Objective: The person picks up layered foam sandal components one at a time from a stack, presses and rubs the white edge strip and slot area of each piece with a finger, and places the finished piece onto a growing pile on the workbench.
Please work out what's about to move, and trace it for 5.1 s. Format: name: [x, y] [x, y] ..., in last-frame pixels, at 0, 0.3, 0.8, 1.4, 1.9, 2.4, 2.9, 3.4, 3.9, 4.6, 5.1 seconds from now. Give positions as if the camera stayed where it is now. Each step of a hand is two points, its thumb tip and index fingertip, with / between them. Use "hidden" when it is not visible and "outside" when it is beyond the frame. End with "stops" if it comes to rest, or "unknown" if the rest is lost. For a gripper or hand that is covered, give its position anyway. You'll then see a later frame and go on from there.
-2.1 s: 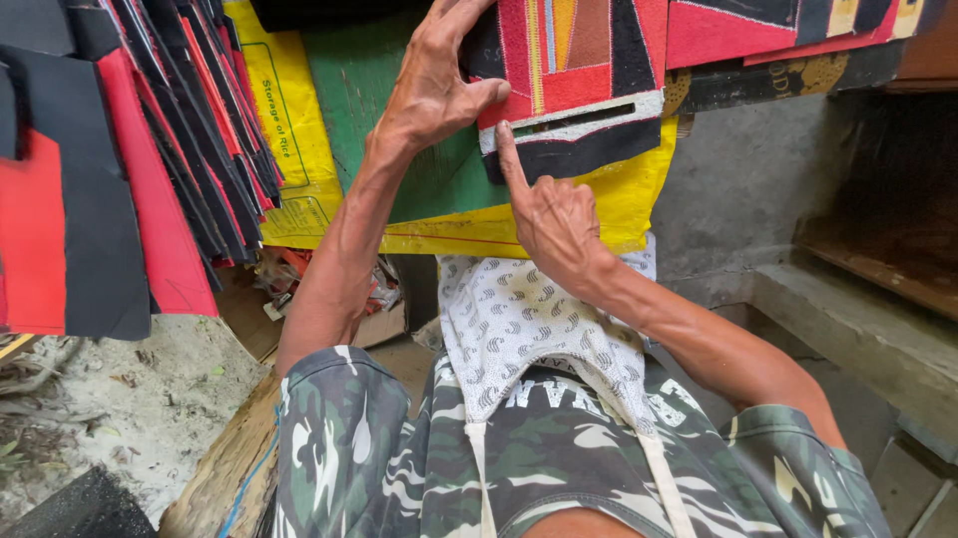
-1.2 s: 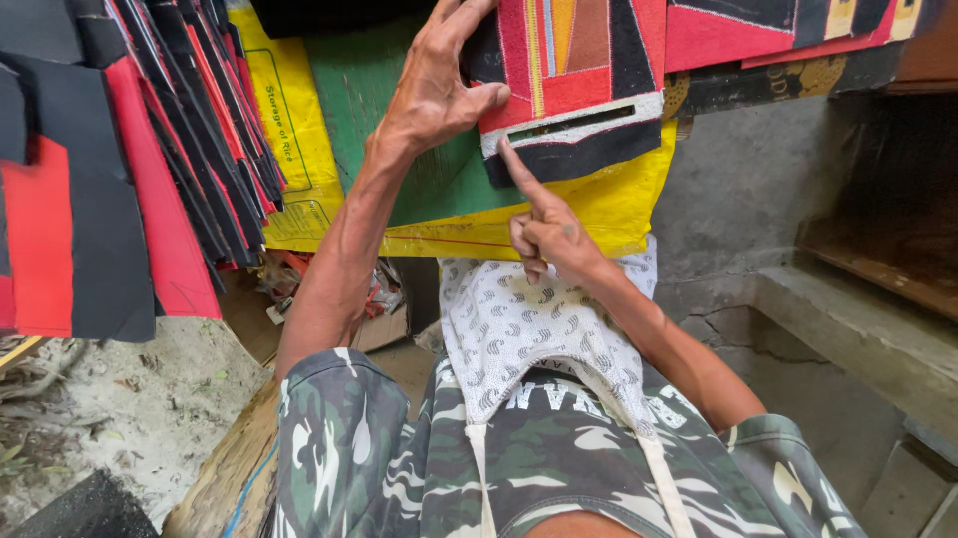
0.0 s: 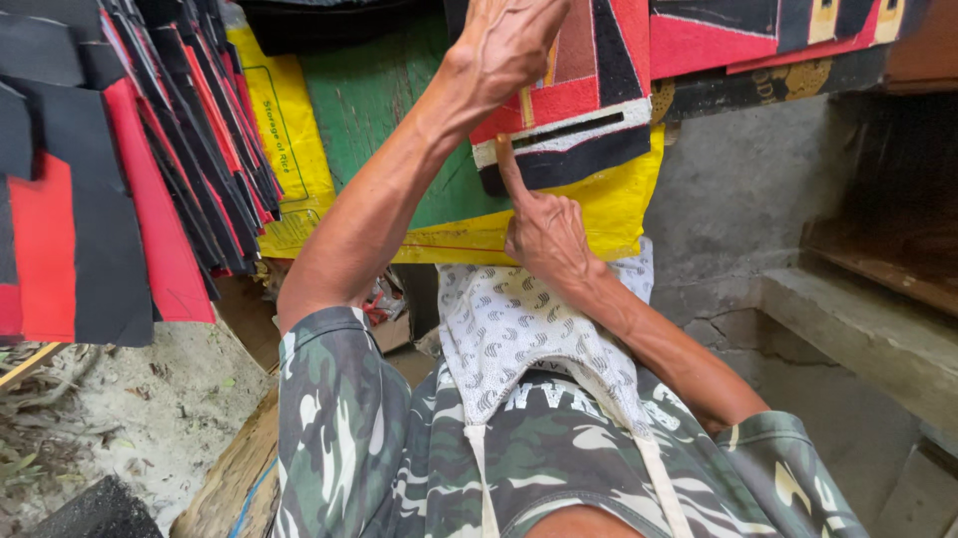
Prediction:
patchwork panel with white slotted strip: [557, 72] [555, 75] [552, 92] [548, 114] [548, 123] [547, 139] [552, 153] [555, 152] [558, 152] [564, 150] [564, 148]
right hand: [521, 219]/[510, 136] [526, 223]/[497, 150] [865, 58]/outside outside outside unknown

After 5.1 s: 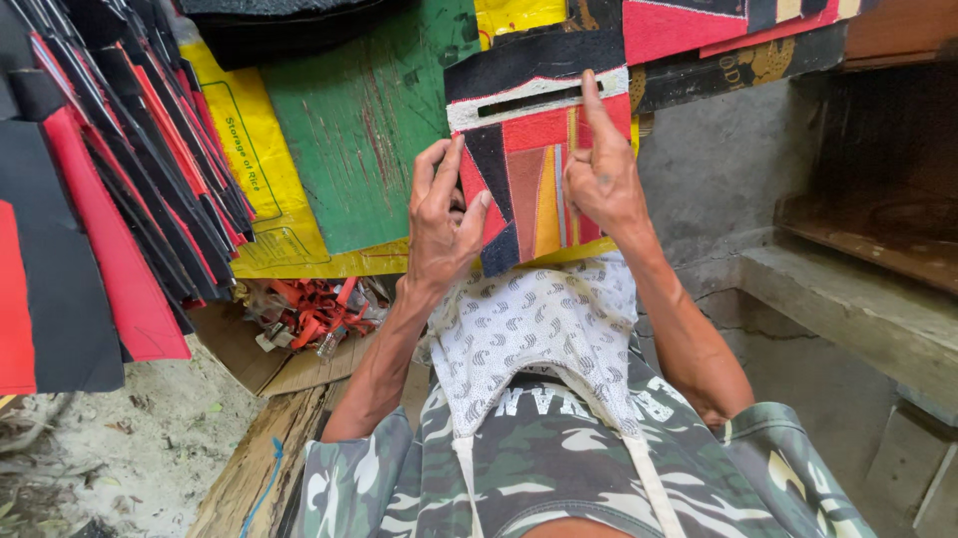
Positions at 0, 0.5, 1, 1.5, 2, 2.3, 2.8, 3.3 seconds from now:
right hand: [580, 171]/[584, 73] [520, 181]/[499, 94] [506, 182]/[485, 99] [517, 181]/[489, 110] [558, 167]/[544, 94] [557, 164]/[557, 84] [501, 183]/[474, 104] [616, 130]/[613, 72]

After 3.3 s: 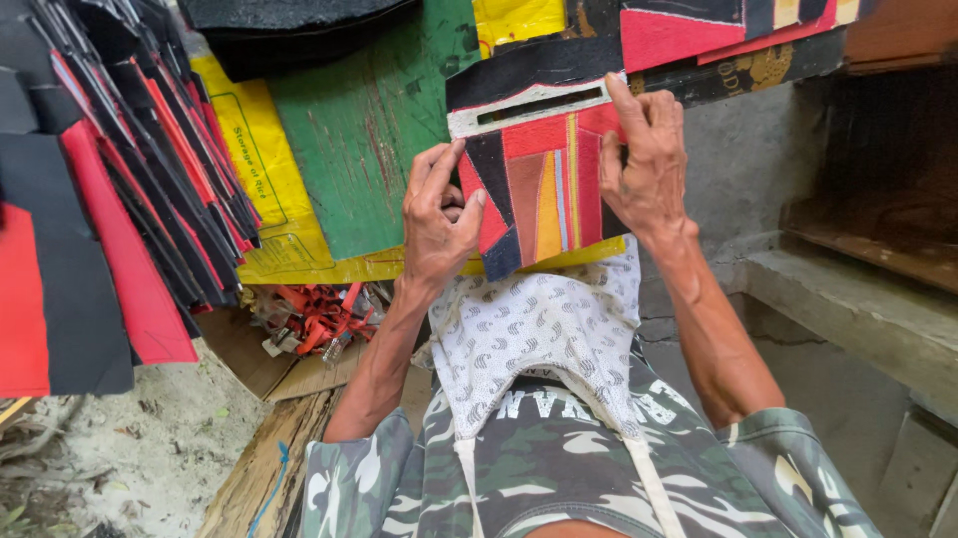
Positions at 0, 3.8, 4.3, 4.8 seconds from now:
right hand: [616, 135]/[612, 78] outside outside outside

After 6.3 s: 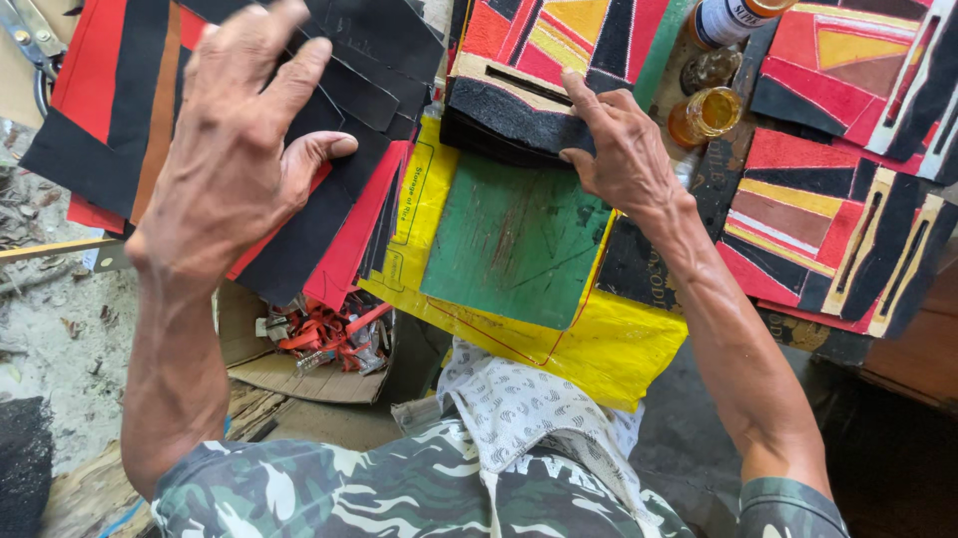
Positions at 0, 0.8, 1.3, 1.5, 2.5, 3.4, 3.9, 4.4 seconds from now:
patchwork panel with tan slotted strip: [554, 48] [563, 168] [559, 176] [563, 176] [619, 235] [633, 245] stops
left hand: [352, 138]/[326, 39] [522, 193]/[531, 177] [526, 204]/[532, 201] [529, 206]/[528, 179] [570, 238]/[577, 187] [570, 259]/[596, 190] [570, 257]/[596, 193] [567, 267]/[601, 181]
right hand: [567, 159]/[571, 70] [676, 228]/[674, 206] [735, 157]/[715, 119] [731, 151]/[706, 120] unknown

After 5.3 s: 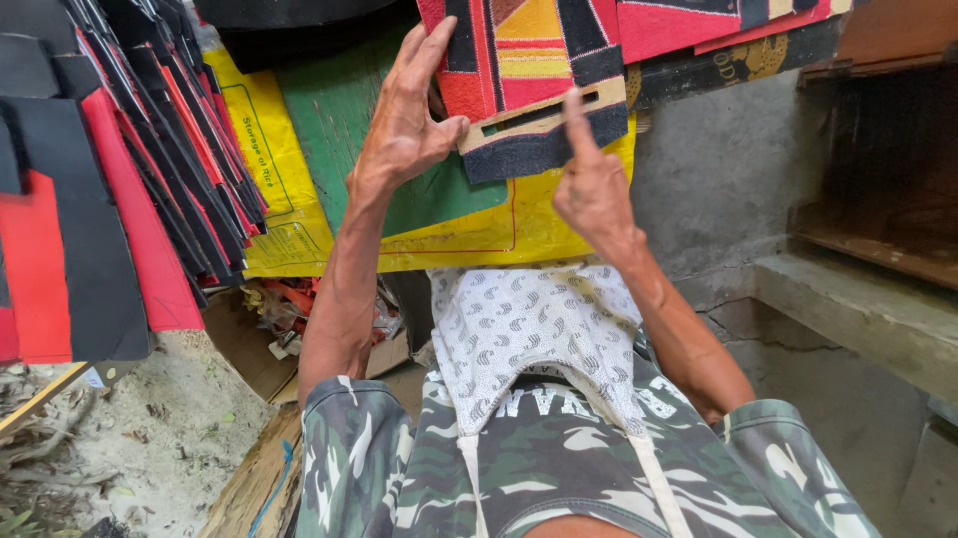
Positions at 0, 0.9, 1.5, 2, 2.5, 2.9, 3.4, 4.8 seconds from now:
left hand: [462, 120]/[449, 13] [453, 118]/[448, 18] [453, 118]/[444, 18] [456, 119]/[446, 17] [454, 119]/[446, 19] [455, 118]/[445, 20] [456, 118]/[445, 22] outside
right hand: [572, 177]/[573, 86] [524, 205]/[482, 128] outside unknown

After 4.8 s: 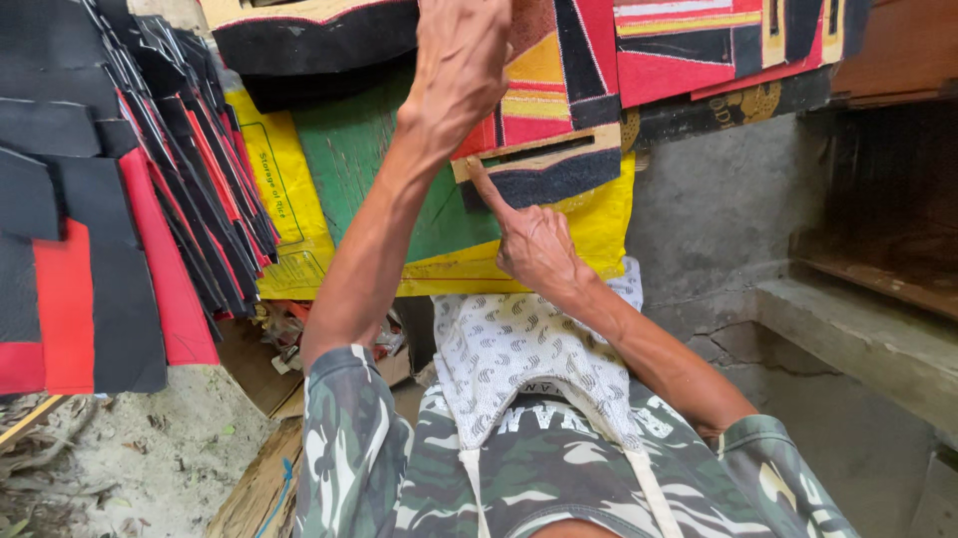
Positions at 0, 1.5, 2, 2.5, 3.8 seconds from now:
patchwork panel with tan slotted strip: [524, 87] [497, 184] [514, 157] [539, 172] [533, 174]
left hand: [490, 36]/outside [446, 233]/[435, 226] [475, 236]/[459, 208] [494, 234]/[484, 200] [496, 234]/[470, 183]

